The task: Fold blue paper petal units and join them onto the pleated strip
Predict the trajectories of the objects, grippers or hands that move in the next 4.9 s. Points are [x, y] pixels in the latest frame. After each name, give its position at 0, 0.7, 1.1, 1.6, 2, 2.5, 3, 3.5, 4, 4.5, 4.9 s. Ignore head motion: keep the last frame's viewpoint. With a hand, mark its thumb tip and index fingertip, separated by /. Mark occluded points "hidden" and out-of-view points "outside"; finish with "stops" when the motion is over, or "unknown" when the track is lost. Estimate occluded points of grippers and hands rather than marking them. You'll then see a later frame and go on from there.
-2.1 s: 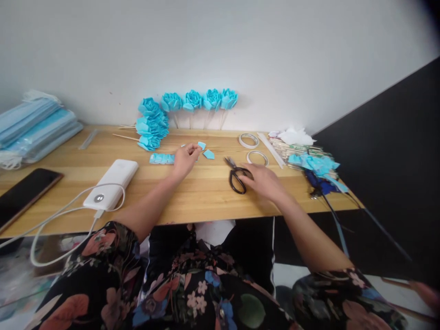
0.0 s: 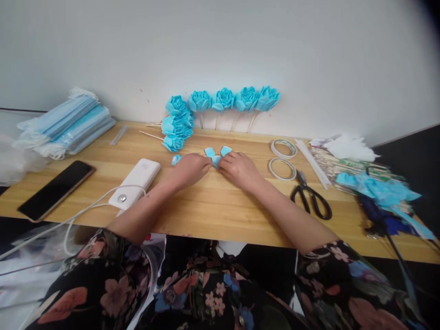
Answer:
folded blue paper petal: [216, 160] [225, 163] [223, 163] [222, 165] [223, 167] [221, 163] stops
left hand: [209, 166]/[210, 171] [222, 167]/[224, 166] [220, 166]/[215, 172] [226, 170]/[211, 175] [226, 169]/[211, 174] [223, 167]/[215, 171] [221, 165]/[215, 169] [221, 166]/[215, 171] [220, 166]/[214, 170] [224, 166]/[216, 171] [220, 164]/[215, 169]
right hand: [220, 168]/[220, 169] [233, 159]/[231, 161] [228, 163]/[224, 153] [225, 166]/[220, 159] [226, 163]/[222, 157] [227, 163]/[222, 155] [227, 163]/[222, 166] [225, 166]/[223, 169] [226, 166]/[221, 169] [227, 165]/[223, 169] [236, 160]/[232, 162]

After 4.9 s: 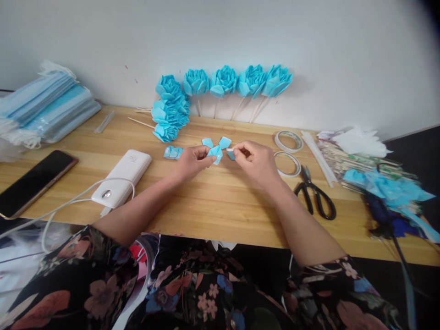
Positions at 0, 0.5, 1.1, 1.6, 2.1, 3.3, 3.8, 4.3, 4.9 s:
right hand: [236, 153]/[231, 156] [223, 162]/[223, 161] [227, 158]/[228, 159] [225, 160]/[223, 163] [225, 162]/[223, 165] [234, 151]/[229, 152] [222, 162]/[218, 144] [224, 163]/[218, 148] [231, 152]/[230, 155]

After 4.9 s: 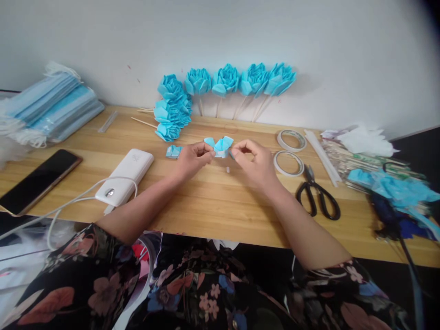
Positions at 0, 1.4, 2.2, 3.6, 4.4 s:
folded blue paper petal: [221, 148] [220, 153] [221, 153] [226, 147] [229, 145]
left hand: [216, 154]/[212, 157] [222, 158]/[216, 161] [222, 159]/[217, 162] [220, 157]/[217, 160] [221, 151]/[221, 152]
right hand: [232, 150]/[231, 154] [227, 158]/[227, 166] [226, 159]/[226, 167] [229, 153]/[234, 160] [229, 153]/[225, 156]

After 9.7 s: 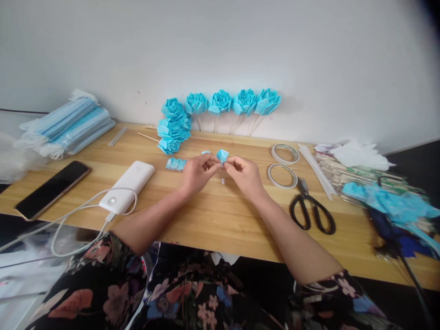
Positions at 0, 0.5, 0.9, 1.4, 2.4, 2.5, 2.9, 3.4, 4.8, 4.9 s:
left hand: [220, 164]/[218, 165] [218, 164]/[217, 167] [216, 166]/[215, 169] [213, 157]/[212, 163] [218, 162]/[213, 167] stops

